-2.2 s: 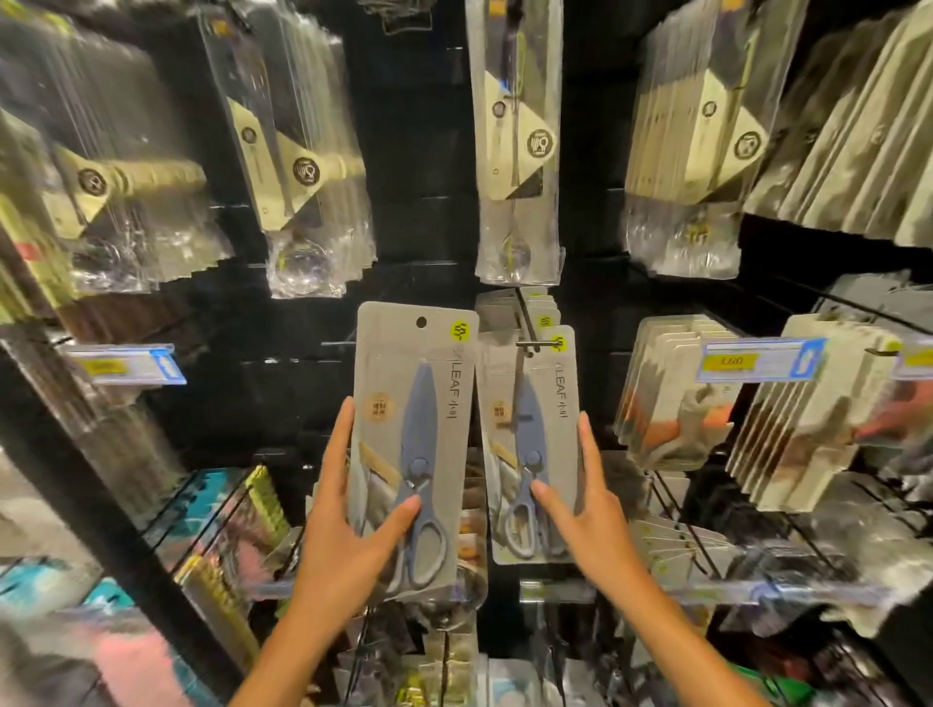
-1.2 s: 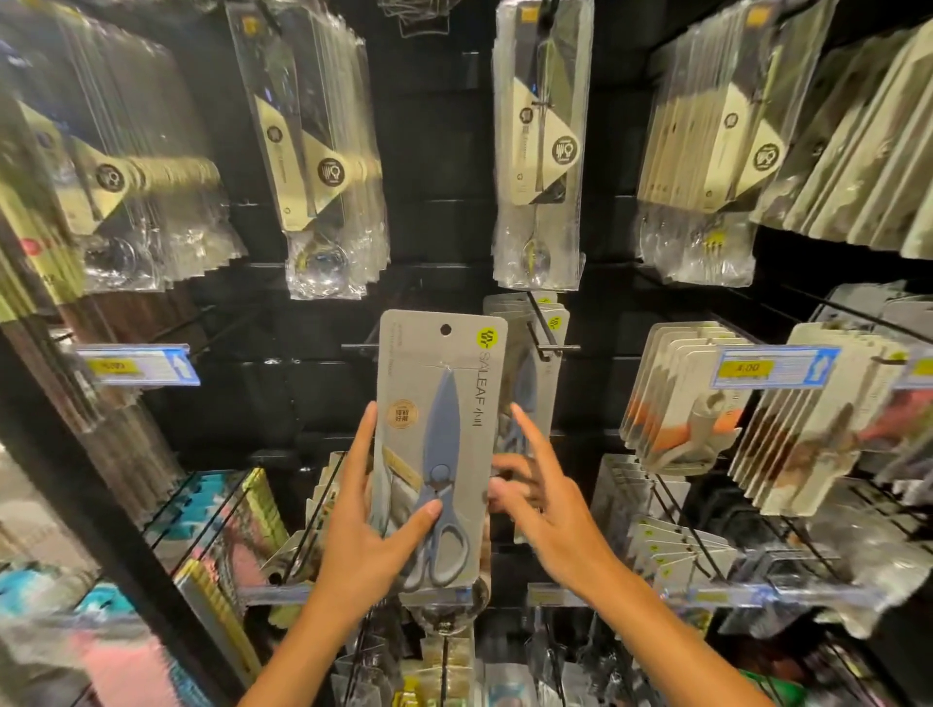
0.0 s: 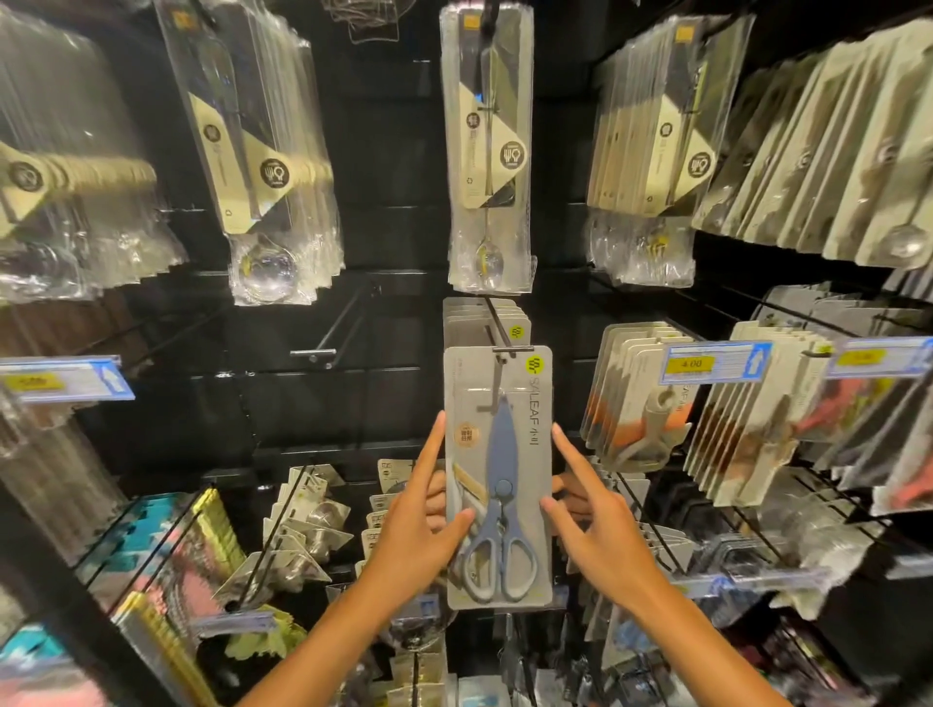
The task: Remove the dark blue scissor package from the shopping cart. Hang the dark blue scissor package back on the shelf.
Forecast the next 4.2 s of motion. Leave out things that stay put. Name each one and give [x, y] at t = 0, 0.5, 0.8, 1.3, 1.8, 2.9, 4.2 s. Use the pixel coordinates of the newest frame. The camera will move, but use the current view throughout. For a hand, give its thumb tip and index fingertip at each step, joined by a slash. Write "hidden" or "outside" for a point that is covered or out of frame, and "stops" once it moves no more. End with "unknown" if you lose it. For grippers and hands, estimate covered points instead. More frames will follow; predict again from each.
dark blue scissor package: [499, 474] [495, 426] [491, 406] [495, 397] hidden hidden hidden
left hand: [478, 506]/[439, 416] [491, 457]/[445, 374] [485, 468]/[455, 391] [314, 660]/[305, 584] outside outside outside
right hand: [544, 499]/[556, 427] [499, 452]/[541, 381] [496, 459]/[534, 391] [397, 604]/[370, 559] outside outside outside

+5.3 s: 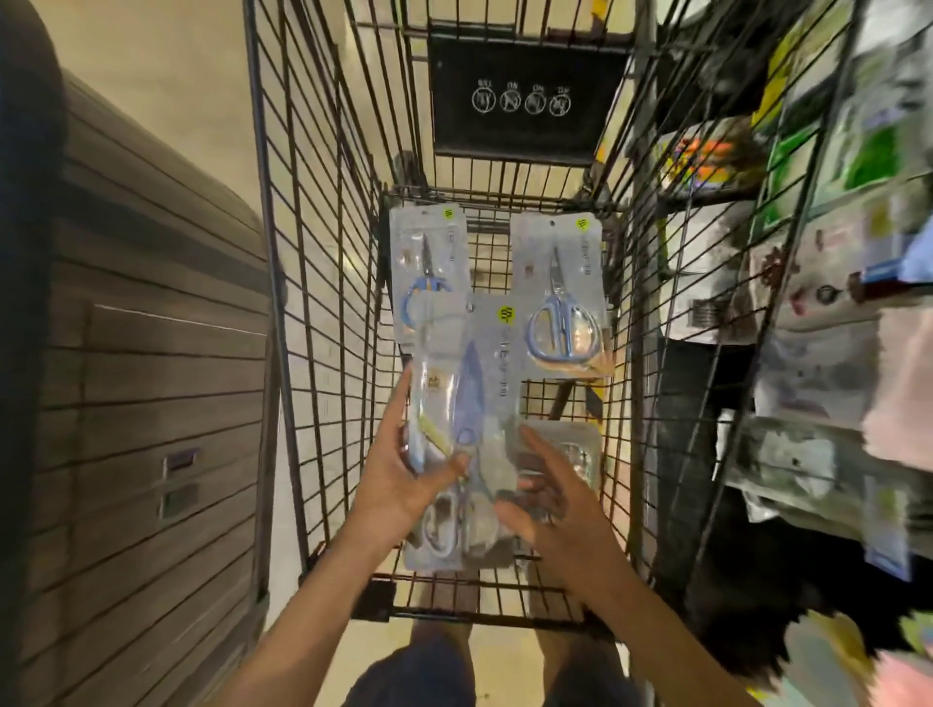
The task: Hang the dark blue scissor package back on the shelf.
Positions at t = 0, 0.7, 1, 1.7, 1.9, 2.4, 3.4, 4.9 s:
dark blue scissor package: [466, 430] [409, 427] [408, 419] hidden hidden hidden hidden hidden
light blue scissor package: [561, 455] [523, 460] [528, 462] outside hidden hidden hidden hidden
left hand: [468, 461]/[420, 370] [415, 455]/[366, 375] [417, 451]/[362, 368] unknown
right hand: [497, 507]/[518, 431] [524, 492]/[528, 428] [521, 499]/[528, 434] outside unknown

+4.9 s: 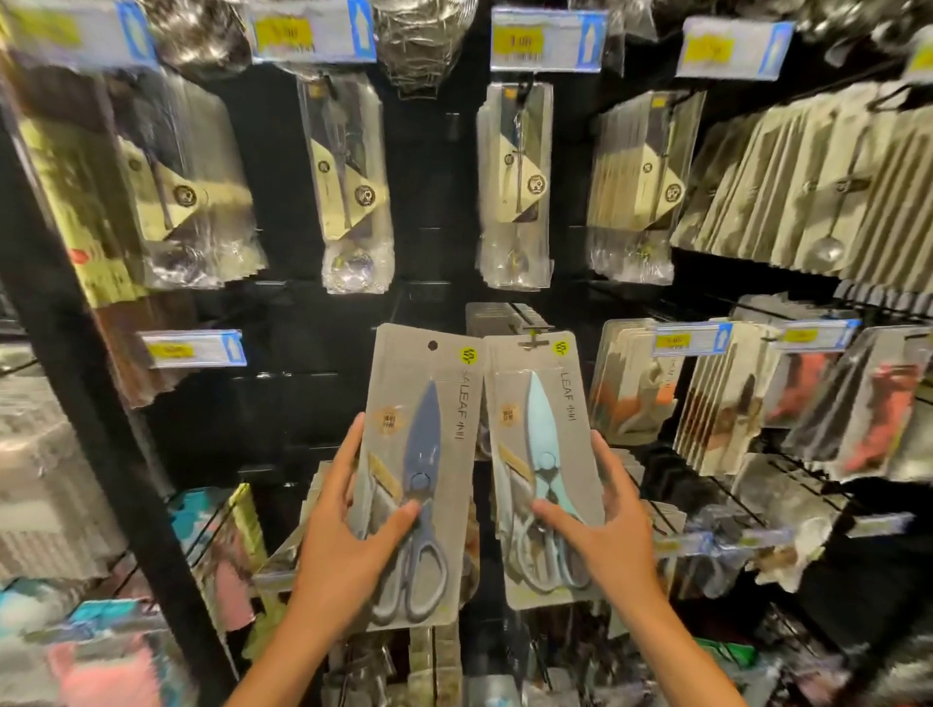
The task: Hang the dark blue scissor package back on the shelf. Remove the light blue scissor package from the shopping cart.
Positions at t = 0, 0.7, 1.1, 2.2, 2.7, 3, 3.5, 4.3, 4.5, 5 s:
dark blue scissor package: [421, 474] [426, 444] [425, 439] [457, 472] [516, 460] [510, 461] [496, 420] [507, 407] [507, 407] hidden
light blue scissor package: [544, 466] [533, 442] [523, 413] [530, 402] hidden hidden hidden hidden hidden hidden
left hand: [421, 506]/[365, 417] [435, 460]/[386, 385] [437, 450]/[387, 378] [478, 498]/[424, 401] [533, 469]/[482, 372] [531, 468]/[478, 376] [518, 436]/[476, 362] [340, 604]/[331, 540] outside/[182, 681] outside
right hand: [536, 506]/[587, 433] [533, 476]/[575, 417] [534, 440]/[566, 391] [510, 468]/[522, 400] [567, 450]/[581, 392] [562, 444]/[570, 388] [526, 428]/[557, 364] [398, 568]/[377, 535] [275, 676]/[248, 639] outside

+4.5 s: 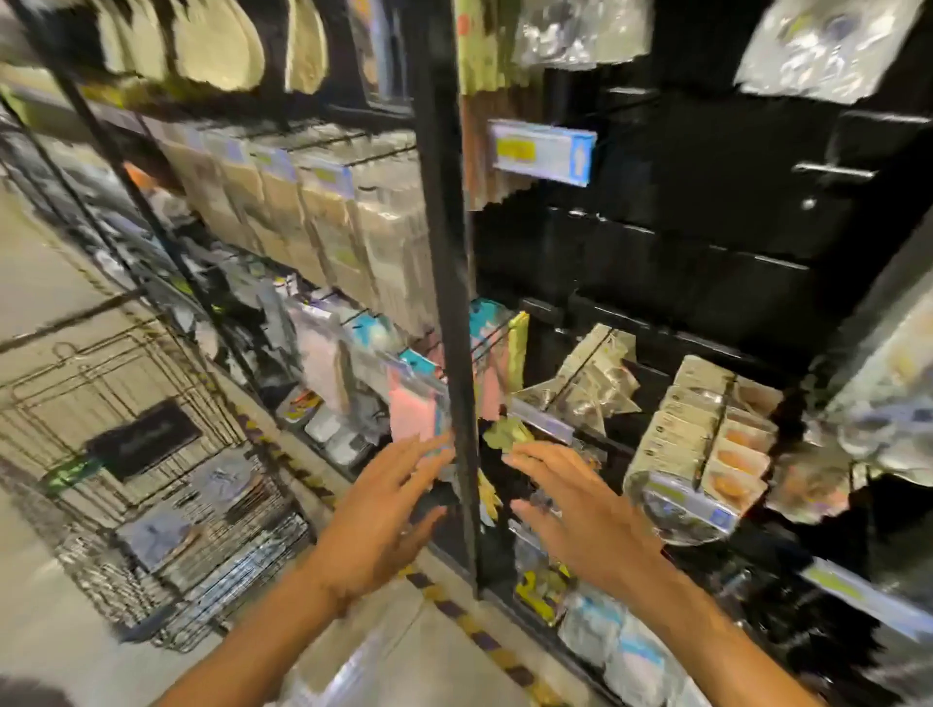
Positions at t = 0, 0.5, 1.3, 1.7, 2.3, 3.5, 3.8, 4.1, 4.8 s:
light blue scissor package: hidden [240, 556] [240, 556] [240, 556] [236, 556] [182, 537] [180, 538] [170, 557] [161, 558]
light blue scissor package: hidden hidden hidden hidden hidden [226, 507] [226, 507] [235, 538] [247, 552]
left hand: [443, 508]/[449, 452] [86, 645]/[105, 622] [134, 569]/[134, 566] [183, 549]/[168, 544] [213, 586]/[200, 585] [185, 540]/[141, 551] [189, 542]/[147, 544] [179, 553]/[133, 559] [172, 559]/[123, 555]
right hand: [511, 498]/[500, 454] [217, 577]/[217, 538] [216, 494]/[213, 487] [230, 504]/[226, 501] [259, 546]/[247, 538] [191, 546]/[202, 516] [193, 544]/[192, 519] [232, 547]/[228, 534] [251, 549]/[248, 541]

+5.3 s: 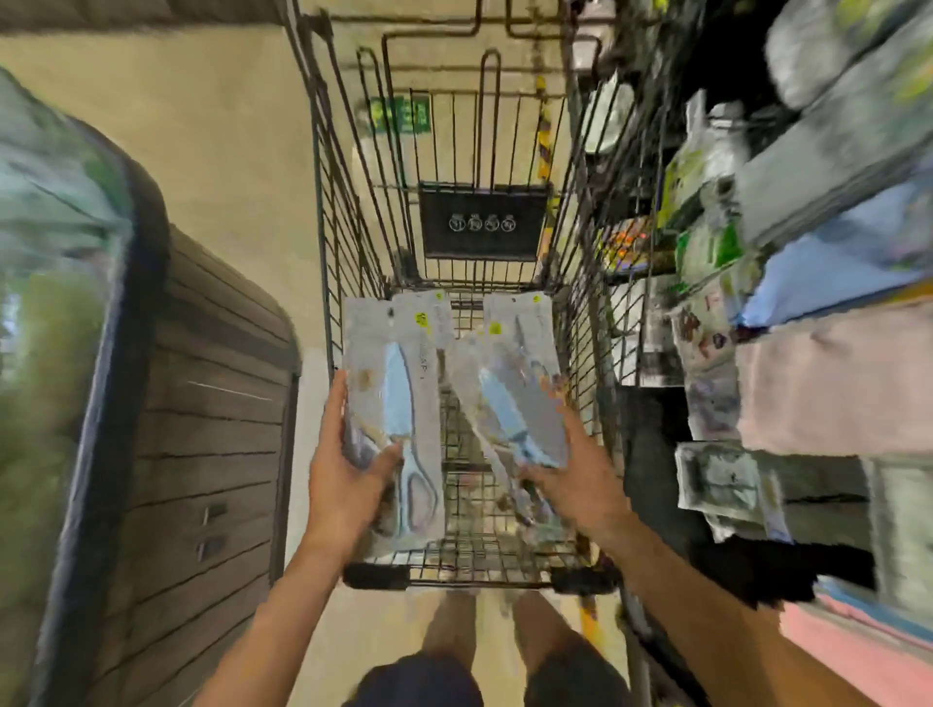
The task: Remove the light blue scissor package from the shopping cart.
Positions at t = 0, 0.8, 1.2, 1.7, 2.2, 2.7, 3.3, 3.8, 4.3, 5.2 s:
light blue scissor package: [395, 426] outside hidden hidden hidden hidden hidden hidden hidden hidden
light blue scissor package: [513, 430] outside hidden hidden hidden hidden hidden hidden hidden hidden
left hand: [401, 443]/[347, 370] outside/[732, 641] unknown
right hand: [517, 465]/[548, 394] outside unknown

